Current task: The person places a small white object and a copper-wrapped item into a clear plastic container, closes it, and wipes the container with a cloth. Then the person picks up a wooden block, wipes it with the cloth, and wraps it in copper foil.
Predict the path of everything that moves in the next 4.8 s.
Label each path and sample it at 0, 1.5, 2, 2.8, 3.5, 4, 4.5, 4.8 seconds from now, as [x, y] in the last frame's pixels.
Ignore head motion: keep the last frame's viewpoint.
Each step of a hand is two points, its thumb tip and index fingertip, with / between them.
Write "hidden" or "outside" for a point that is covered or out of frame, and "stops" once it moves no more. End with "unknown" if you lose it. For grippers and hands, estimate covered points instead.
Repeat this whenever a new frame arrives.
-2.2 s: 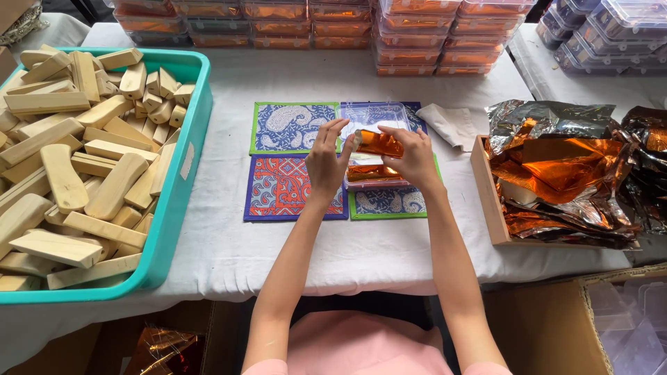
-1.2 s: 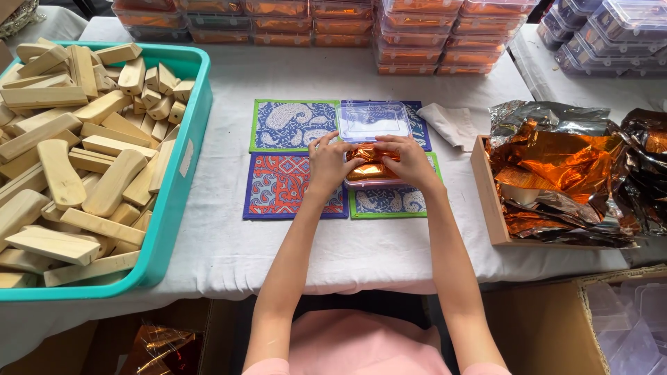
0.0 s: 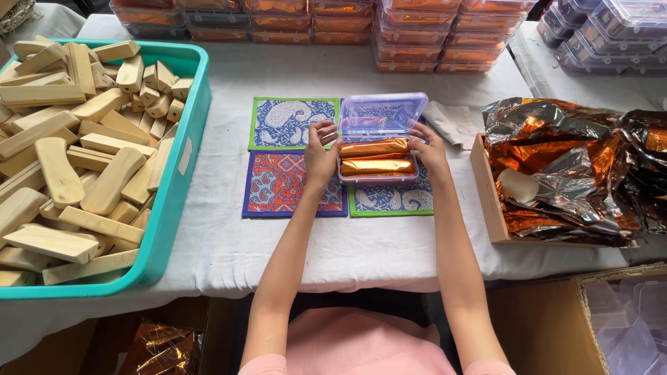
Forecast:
clear plastic container with hinged lid: [379, 153] [377, 148] [383, 147] [351, 123] [367, 123] [369, 136] [369, 137] [371, 131]
copper foil-wrapped block: [375, 149] [377, 137] [384, 137] [352, 113] hidden hidden hidden hidden
left hand: [340, 139]/[329, 125] [344, 136]/[337, 122] [355, 141]/[343, 117] [310, 119]/[308, 115] [352, 139]/[329, 102] [356, 140]/[346, 111] stops
right hand: [410, 138]/[412, 122] [413, 127]/[409, 123] [424, 122]/[418, 120] [376, 141]/[377, 118] [380, 138]/[382, 115] [389, 134]/[392, 111] [389, 134]/[390, 115] [389, 141]/[399, 115]

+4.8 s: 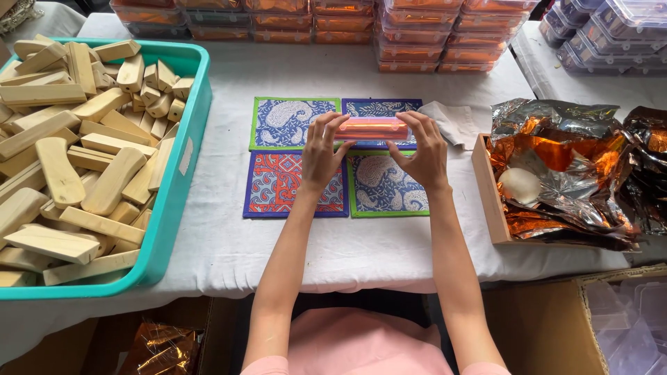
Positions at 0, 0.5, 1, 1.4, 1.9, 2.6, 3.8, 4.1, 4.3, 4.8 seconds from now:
clear plastic container with hinged lid: [371, 130] [369, 144] [364, 143] [364, 143] [364, 143] [364, 143] [345, 137] [331, 145] [339, 144] [362, 141]
white cloth: [451, 122] [451, 122] [383, 134] [366, 153] [370, 141] [368, 147] [350, 133] [372, 146] [367, 139] [363, 154]
left hand: [355, 143]/[347, 114] [362, 148]/[356, 130] [364, 133]/[351, 109] [358, 133]/[350, 122] [378, 150]/[362, 114] [368, 144]/[332, 104] [360, 171]/[310, 115] [361, 171]/[313, 117] [363, 172]/[315, 117] [353, 160]/[321, 116]
right hand: [388, 139]/[398, 113] [424, 129]/[438, 120] [412, 126]/[412, 110] [353, 160]/[359, 129] [380, 131]/[375, 123] [391, 137]/[389, 116] [340, 143]/[340, 118] [368, 147]/[378, 122] [352, 136]/[363, 111] [360, 157]/[362, 134]

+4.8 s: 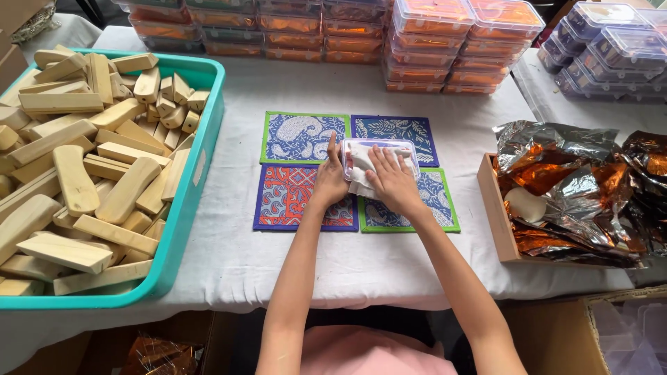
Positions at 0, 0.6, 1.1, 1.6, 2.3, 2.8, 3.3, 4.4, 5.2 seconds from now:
clear plastic container with hinged lid: [381, 159] [384, 155] [404, 158] [366, 140] [384, 137] [382, 137] [393, 164] [387, 169] [370, 151]
white cloth: [373, 170] [404, 145] [434, 141] [401, 148] [402, 148] [416, 140] [425, 141] [419, 138] [396, 143]
left hand: [360, 175]/[331, 132] [373, 190]/[366, 133] [395, 177]/[364, 127] [335, 138]/[329, 128] [364, 148]/[355, 143] [337, 144]/[354, 138] [370, 152]/[362, 136] [381, 166]/[372, 140] [330, 138]/[341, 136]
right hand: [368, 173]/[370, 150] [406, 148]/[426, 135] [449, 141]/[427, 140] [409, 144]/[395, 138] [406, 146]/[387, 146] [418, 144]/[408, 141] [439, 140]/[419, 140] [433, 138]/[411, 140] [406, 146]/[398, 144]

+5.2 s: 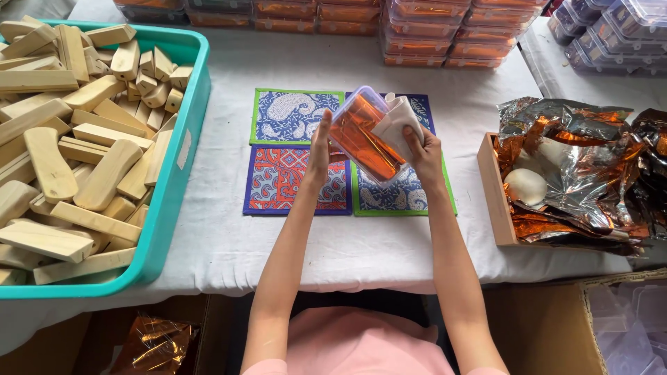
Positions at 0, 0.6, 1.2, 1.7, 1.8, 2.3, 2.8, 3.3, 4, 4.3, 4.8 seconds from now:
clear plastic container with hinged lid: [367, 134] [373, 144] [347, 129] [369, 146] [370, 145] [347, 124] [382, 130] [390, 123] [380, 120] [357, 117] [405, 136]
white cloth: [398, 125] [403, 118] [383, 126] [407, 122] [407, 121] [383, 126] [420, 129] [434, 125] [396, 156] [378, 158] [426, 160]
left hand: [328, 119]/[340, 117] [360, 125]/[344, 108] [320, 118]/[312, 114] [354, 125]/[344, 111] [354, 124]/[343, 108] [320, 112]/[307, 102] [391, 165]/[379, 122] [388, 156]/[380, 124] [360, 134]/[352, 120] [341, 132]/[330, 120] [397, 173]/[401, 141]
right hand: [408, 128]/[400, 126] [422, 123]/[405, 121] [393, 127]/[389, 118] [415, 123]/[403, 119] [417, 122]/[404, 117] [392, 128]/[382, 120] [427, 125]/[414, 123] [455, 124]/[431, 111] [415, 128]/[392, 124] [385, 133]/[368, 136] [442, 127]/[424, 115]

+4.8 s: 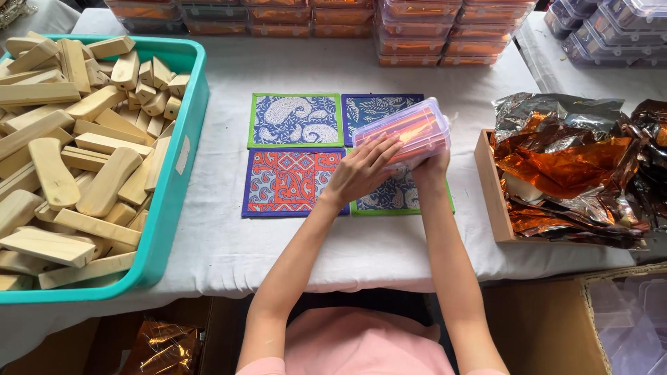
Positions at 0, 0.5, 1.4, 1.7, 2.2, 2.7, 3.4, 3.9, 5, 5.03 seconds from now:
clear plastic container with hinged lid: [402, 135] [391, 151] [391, 146] [384, 149] [393, 149] [378, 135] [385, 131] [385, 120] [350, 60] [350, 59]
white cloth: [425, 158] [427, 125] [385, 152] [404, 129] [452, 126] [453, 142] stops
left hand: [395, 173]/[397, 141] [393, 186]/[380, 128] [381, 178]/[349, 122] [383, 182]/[353, 125] [383, 183]/[354, 123] [377, 165]/[342, 114] [378, 161]/[364, 121] [373, 147]/[371, 122] [345, 86]/[328, 65] [344, 84]/[328, 64]
right hand: [440, 125]/[422, 114] [430, 124]/[431, 121] [374, 167]/[372, 144] [399, 143]/[403, 122] [450, 134]/[457, 120] [386, 154]/[400, 121] [386, 149]/[381, 129] [384, 147]/[394, 120] [365, 159]/[375, 126] [364, 159]/[374, 126]

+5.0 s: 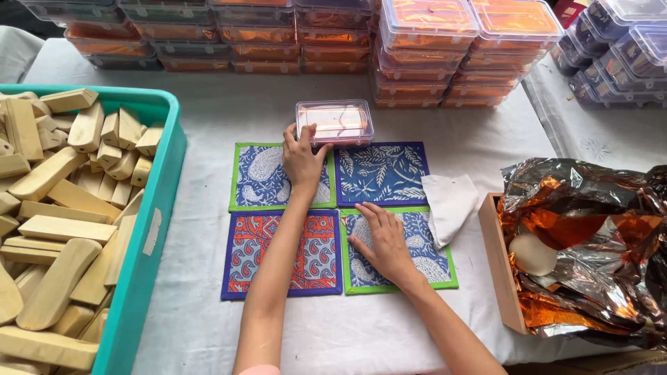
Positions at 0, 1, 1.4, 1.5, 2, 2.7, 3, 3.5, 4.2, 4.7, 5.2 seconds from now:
clear plastic container with hinged lid: [335, 123] [334, 90] [335, 87] stops
white cloth: [449, 205] [449, 205] [449, 205] [449, 205] [449, 205] [449, 205] [449, 205] [449, 205] [449, 205] [444, 189] [375, 224]
left hand: [330, 145]/[311, 126] [331, 113]/[311, 94] [331, 109]/[314, 89] [331, 110]/[316, 88] [312, 109]/[317, 77] [320, 114]/[319, 104] [325, 114]/[325, 106] [347, 144]/[331, 119] [367, 228]/[362, 205] [360, 224]/[360, 212] [358, 208]/[354, 200]
right hand: [350, 239]/[360, 204] [349, 235]/[354, 210] [349, 235]/[353, 210] [349, 235]/[353, 210] [348, 235]/[353, 210] [348, 236]/[351, 211] [347, 236]/[350, 211] [349, 236]/[352, 212] [380, 219]/[378, 212] [435, 204]/[442, 192] [387, 216]/[369, 205]

